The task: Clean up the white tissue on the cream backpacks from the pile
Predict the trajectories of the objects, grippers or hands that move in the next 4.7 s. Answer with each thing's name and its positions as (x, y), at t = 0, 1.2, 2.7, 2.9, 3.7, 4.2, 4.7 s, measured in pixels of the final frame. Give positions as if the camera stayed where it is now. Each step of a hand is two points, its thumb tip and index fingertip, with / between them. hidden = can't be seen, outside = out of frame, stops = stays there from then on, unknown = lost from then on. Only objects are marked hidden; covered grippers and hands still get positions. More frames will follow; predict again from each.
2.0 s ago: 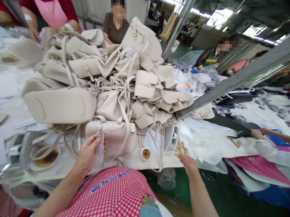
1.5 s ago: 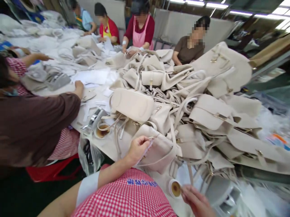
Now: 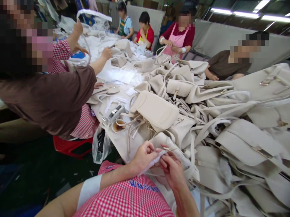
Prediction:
cream backpack with gold clasp: (169, 154) (168, 157) (229, 15) (199, 58) stops
cream backpack with gold clasp: (246, 146) (246, 146) (246, 146) (246, 146) (268, 148) (185, 156) (171, 167)
left hand: (162, 152)/(154, 151) (159, 159)/(151, 154) (114, 144)/(115, 142) (119, 140)/(120, 138) unknown
right hand: (162, 154)/(161, 145) (158, 156)/(154, 155) outside outside (242, 127)/(234, 138) (234, 148)/(221, 164) (207, 174)/(188, 177)

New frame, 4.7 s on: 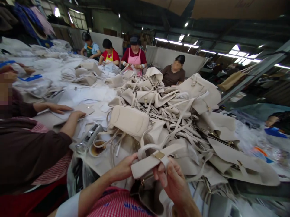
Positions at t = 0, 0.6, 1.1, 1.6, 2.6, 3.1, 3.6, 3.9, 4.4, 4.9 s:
cream backpack with gold clasp: (154, 172) (146, 170) (149, 175) (149, 174) (149, 172) (150, 173) (150, 171) (159, 170) (147, 163) (147, 163)
white tissue sheet: hidden hidden hidden hidden hidden (188, 199) (194, 199) (205, 198) (196, 182) (190, 187)
left hand: (143, 169)/(146, 161) (139, 151)/(144, 142) (149, 169)/(145, 167) unknown
right hand: (168, 165)/(159, 175) (151, 187)/(152, 199) (168, 199)/(168, 208) outside outside/(178, 205) (197, 193)/(193, 187) (207, 198)/(204, 195) (220, 206)/(215, 199) (199, 191)/(210, 180) (203, 187)/(201, 190)

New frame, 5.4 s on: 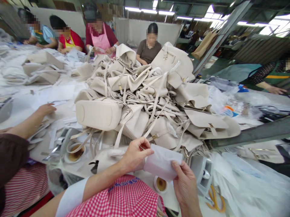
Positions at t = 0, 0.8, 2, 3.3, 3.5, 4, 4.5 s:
cream backpack with gold clasp: (111, 160) (111, 160) (111, 160) (105, 163) (108, 159) (112, 179) (110, 162)
white tissue sheet: (162, 162) (157, 163) (157, 160) (143, 153) (142, 152) (152, 165) (157, 164)
left hand: (153, 152)/(149, 149) (149, 149)/(147, 151) (149, 144)/(146, 142) (94, 165)/(89, 156) (106, 165)/(104, 156) (105, 187)/(110, 177) (98, 152)/(98, 148)
right hand: (172, 162)/(172, 163) (171, 159)/(169, 159) (186, 167)/(179, 161) (141, 147)/(137, 145) (141, 148)/(138, 144) (153, 160)/(147, 156) (156, 157)/(158, 156)

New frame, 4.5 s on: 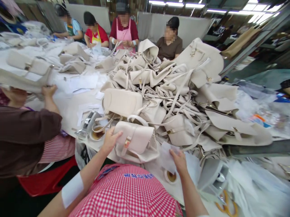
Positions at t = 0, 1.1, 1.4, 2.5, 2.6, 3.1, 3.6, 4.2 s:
cream backpack with gold clasp: (135, 140) (148, 133) (151, 132) (129, 140) (127, 141) (135, 136) (134, 135) (134, 133)
white tissue sheet: (169, 157) (185, 165) stops
left hand: (123, 131)/(122, 129) (136, 121)/(139, 114) (138, 120)/(143, 112) (139, 122)/(141, 120) (141, 122)/(142, 124) (132, 136)/(139, 135) (133, 139)/(133, 139) (133, 139)/(134, 137)
right hand: (170, 149)/(171, 148) (214, 146)/(217, 146) unknown

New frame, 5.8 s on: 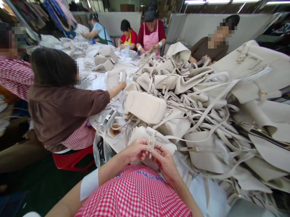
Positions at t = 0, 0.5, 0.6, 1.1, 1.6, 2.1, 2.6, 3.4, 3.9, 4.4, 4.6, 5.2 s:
cream backpack with gold clasp: (152, 145) (152, 145) (152, 145) (153, 145) (152, 146) (153, 146) (155, 147) (160, 147) (157, 144) (152, 141) stops
white tissue sheet: (206, 194) (206, 194) (206, 194) (206, 194) (206, 194) (206, 194) (206, 194) (210, 190) (168, 161) (148, 147) (146, 145) (148, 145)
left hand: (152, 149)/(149, 149) (151, 151)/(149, 154) (151, 151)/(149, 154) (152, 148)/(149, 150) (152, 149)/(149, 147) (150, 147)/(150, 150) (155, 141)/(152, 142) (156, 139)/(151, 141) (153, 142)/(151, 142) (148, 146)/(146, 139) (146, 145)/(144, 133) (146, 147)/(143, 139)
right hand: (151, 151)/(151, 148) (150, 151)/(154, 153) (150, 151)/(154, 153) (151, 153)/(151, 152) (150, 156)/(156, 156) (147, 159)/(152, 160) (143, 166)/(144, 163) (187, 166)/(190, 170) (177, 159)/(174, 154) (159, 142)/(152, 141) (157, 141)/(152, 139) (149, 141)/(155, 139)

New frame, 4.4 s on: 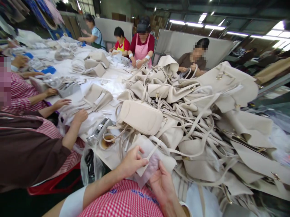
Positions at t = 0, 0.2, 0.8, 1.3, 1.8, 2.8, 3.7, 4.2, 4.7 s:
white tissue sheet: (150, 166) (148, 163) (149, 163) (149, 164) (150, 163) (149, 162) (151, 165) (153, 169) (165, 165)
left hand: (148, 162)/(145, 154) (145, 161)/(142, 146) (146, 163)/(141, 153) (145, 162)/(138, 158) (139, 165)/(138, 163) (145, 160)/(143, 155) (144, 167)/(150, 159) (154, 156)/(154, 156) (163, 158)/(162, 155)
right hand: (159, 157)/(151, 155) (157, 157)/(151, 154) (149, 157)/(154, 153) (151, 156)/(154, 154) (151, 154)/(153, 152) (156, 149)/(154, 150) (159, 147)/(154, 148) (157, 153)/(159, 144) (162, 173)/(164, 165)

